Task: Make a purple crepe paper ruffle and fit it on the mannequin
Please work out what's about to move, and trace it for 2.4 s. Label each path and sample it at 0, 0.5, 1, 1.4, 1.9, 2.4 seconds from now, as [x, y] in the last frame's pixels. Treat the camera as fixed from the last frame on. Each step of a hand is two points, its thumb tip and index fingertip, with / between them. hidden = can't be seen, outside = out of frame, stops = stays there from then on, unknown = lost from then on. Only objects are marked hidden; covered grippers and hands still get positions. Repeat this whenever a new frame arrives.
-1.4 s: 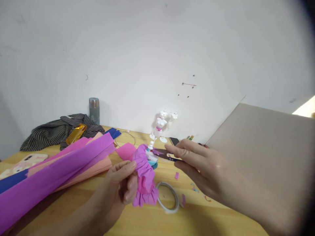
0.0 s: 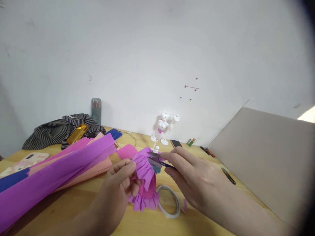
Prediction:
small mannequin in pink and purple ruffled paper dress: [147, 178] [147, 178] [144, 178] [140, 174] [145, 173] [146, 173]
blue thread snips: [162, 163] [171, 149] [157, 145] [156, 140] [159, 140] [159, 139]
left hand: [141, 163]/[134, 173] [136, 158]/[133, 178] [130, 150]/[134, 165] [134, 157]/[134, 166] [147, 162]/[151, 159] [142, 156]/[150, 156]
right hand: [171, 166]/[158, 160] [163, 153]/[158, 141] [153, 151]/[158, 154] [153, 147]/[155, 148] stops

